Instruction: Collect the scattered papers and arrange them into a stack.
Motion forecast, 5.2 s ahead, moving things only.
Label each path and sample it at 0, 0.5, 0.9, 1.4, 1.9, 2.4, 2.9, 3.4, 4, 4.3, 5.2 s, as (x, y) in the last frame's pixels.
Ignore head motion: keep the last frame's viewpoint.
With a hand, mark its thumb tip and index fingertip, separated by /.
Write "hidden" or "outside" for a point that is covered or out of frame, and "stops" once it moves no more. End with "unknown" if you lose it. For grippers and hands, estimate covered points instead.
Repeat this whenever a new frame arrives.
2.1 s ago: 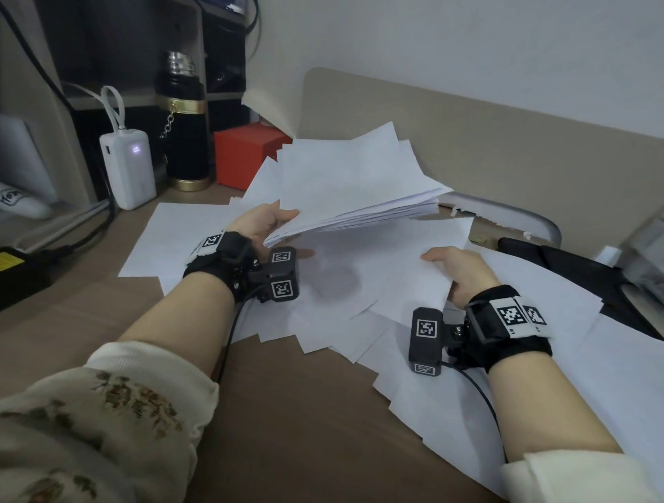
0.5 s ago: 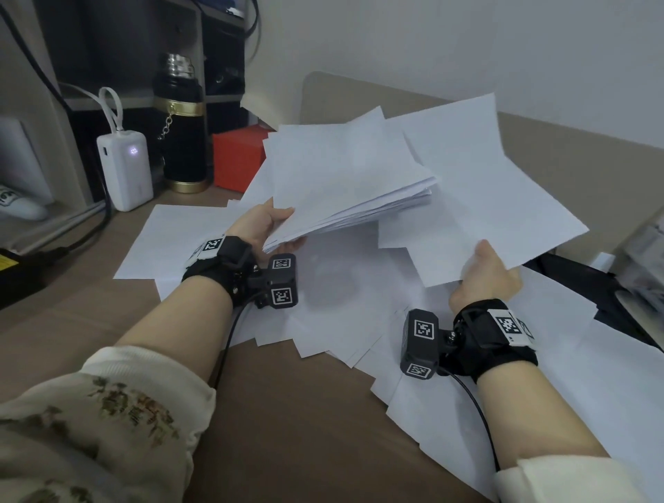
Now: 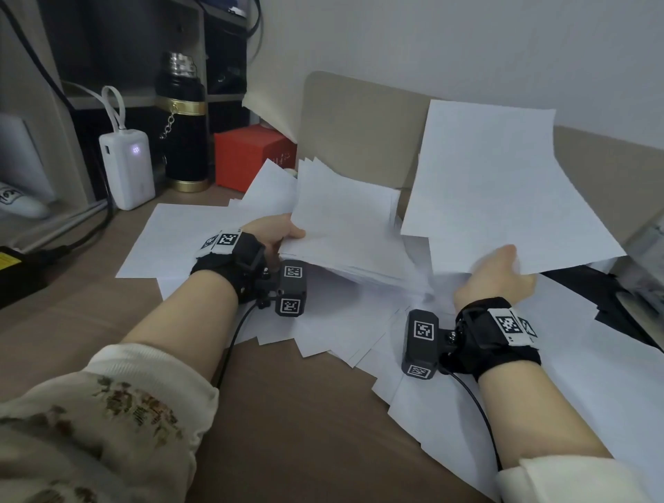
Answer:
stack of white paper: (348, 226) (348, 236) (346, 227) (350, 234) (355, 232) (354, 235) (352, 232) (357, 192) (391, 149) (389, 149) (410, 152)
few white paper sheets: (425, 211) (379, 229) hidden hidden hidden hidden hidden hidden hidden hidden hidden
left hand: (304, 235)/(309, 227) (312, 234)/(309, 238) (311, 234)/(304, 241) (324, 250)/(315, 249) (326, 248)/(317, 231) (317, 239)/(313, 244) (314, 242)/(312, 239) (315, 217)/(316, 205) (331, 207)/(335, 176) (332, 197)/(330, 162) (357, 140)/(338, 131)

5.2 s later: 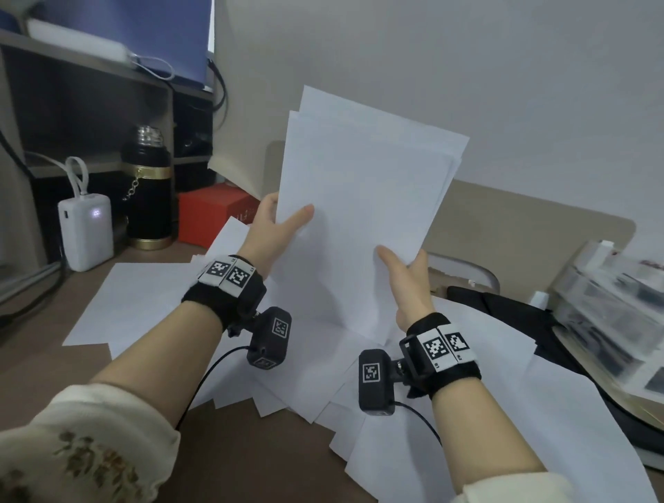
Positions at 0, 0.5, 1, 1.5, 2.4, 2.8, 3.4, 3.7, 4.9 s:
stack of white paper: (358, 213) (363, 210) (364, 215) (359, 228) (356, 230) (356, 222) (355, 225) (354, 230) (358, 225)
left hand: (310, 204)/(294, 195) (326, 102)/(302, 116) (322, 88)/(289, 118) (308, 110)/(309, 116) (335, 135)/(317, 138) (329, 212)/(322, 202) (337, 186)/(328, 186) (345, 101)/(317, 130) (325, 246)/(326, 237)
right hand: (380, 247)/(399, 240) (426, 144)/(445, 158) (446, 123)/(437, 152) (448, 151)/(429, 168) (405, 159)/(411, 173) (369, 225)/(383, 227) (385, 202)/(394, 202) (440, 117)/(447, 163) (379, 240)/(397, 239)

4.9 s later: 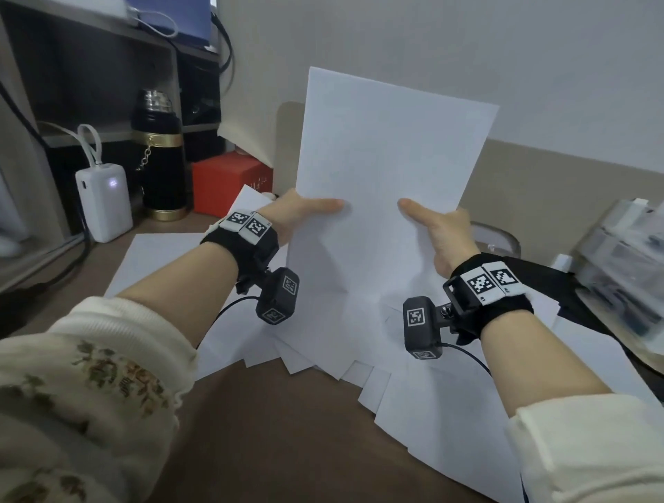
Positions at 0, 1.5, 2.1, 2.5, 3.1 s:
stack of white paper: (379, 187) (327, 223) (328, 224) (328, 221) (304, 183)
few white paper sheets: hidden (382, 278) (378, 279) (368, 279) (373, 249)
left hand: (345, 210)/(345, 200) (304, 248)/(313, 259) (306, 245)/(312, 255) (307, 247)/(314, 255) (296, 218)/(305, 224)
right hand: (402, 202)/(420, 200) (413, 271)/(412, 276) (404, 279)/(403, 279) (402, 264)/(396, 264) (441, 249)/(450, 235)

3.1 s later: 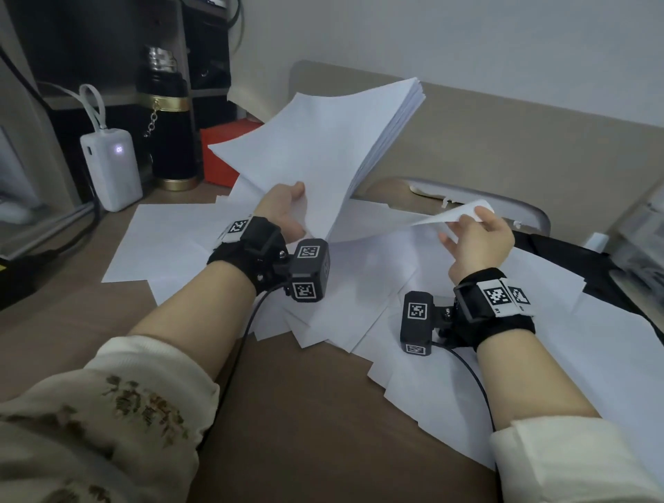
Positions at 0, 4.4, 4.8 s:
few white paper sheets: (389, 223) (344, 264) (381, 229)
right hand: (463, 224)/(474, 209) (351, 269)/(353, 265) (404, 259)/(402, 255)

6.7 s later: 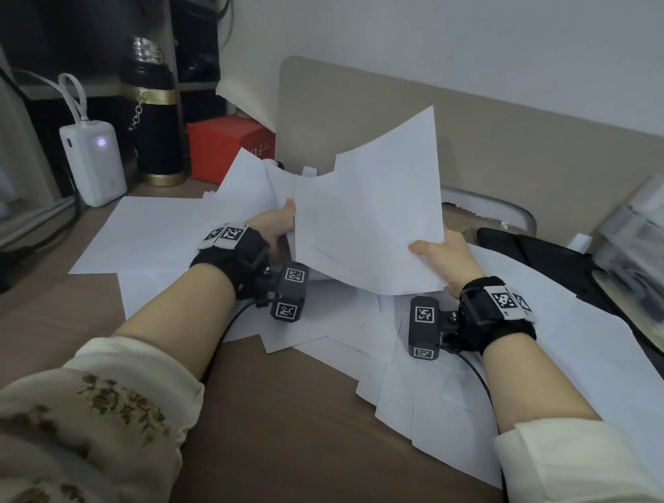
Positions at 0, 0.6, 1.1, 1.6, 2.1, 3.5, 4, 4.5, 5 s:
stack of white paper: (337, 223) (363, 227) (364, 234) (361, 241) (373, 186) (269, 112) (243, 130) (252, 122) (289, 139)
few white paper sheets: hidden hidden hidden hidden hidden hidden (280, 238) (286, 229) (329, 249)
left hand: (303, 199)/(306, 228) (311, 207)/(308, 226) (334, 225)/(322, 244) (321, 245)/(315, 247) (314, 204)/(327, 187) (254, 159)/(245, 167) (242, 177)/(238, 189) (254, 171)/(245, 188) (280, 182)/(276, 196)
right hand: (411, 246)/(410, 235) (437, 233)/(423, 239) (420, 251)/(414, 259) (413, 252)/(408, 247) (416, 220)/(414, 207) (387, 201)/(395, 198) (312, 230)/(314, 228) (327, 235)/(325, 231) (369, 265)/(377, 278)

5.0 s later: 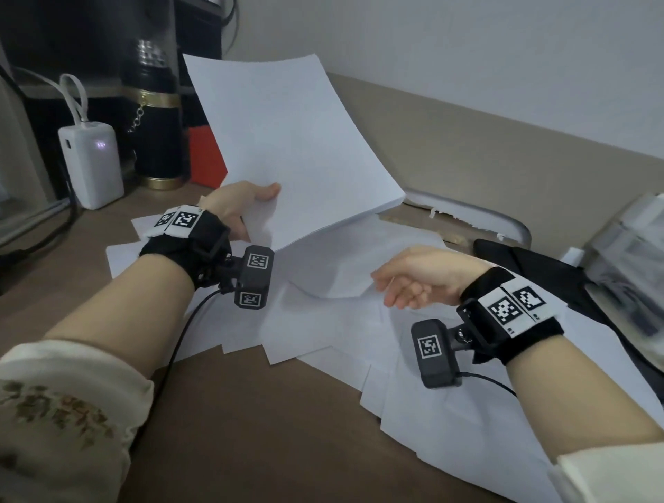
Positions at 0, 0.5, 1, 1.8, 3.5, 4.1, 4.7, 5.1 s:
stack of white paper: (293, 147) (273, 146) (270, 156) (271, 161) (294, 175) (305, 236) (323, 253) (323, 254)
few white paper sheets: (332, 259) (322, 276) (310, 283) (305, 289) (372, 252) (460, 175) hidden hidden
left hand: (283, 190)/(278, 203) (268, 181)/(249, 197) (264, 190)/(250, 209) (261, 193)/(250, 212) (280, 206)/(271, 215) (286, 237)/(274, 241) (286, 219)/(282, 233) (292, 246)/(278, 248)
right hand: (371, 276)/(380, 289) (389, 257)/(389, 257) (370, 263)/(376, 267) (358, 250)/(368, 251) (427, 238)/(418, 236) (476, 232)/(477, 230) (378, 237)/(360, 239) (382, 253)/(375, 252)

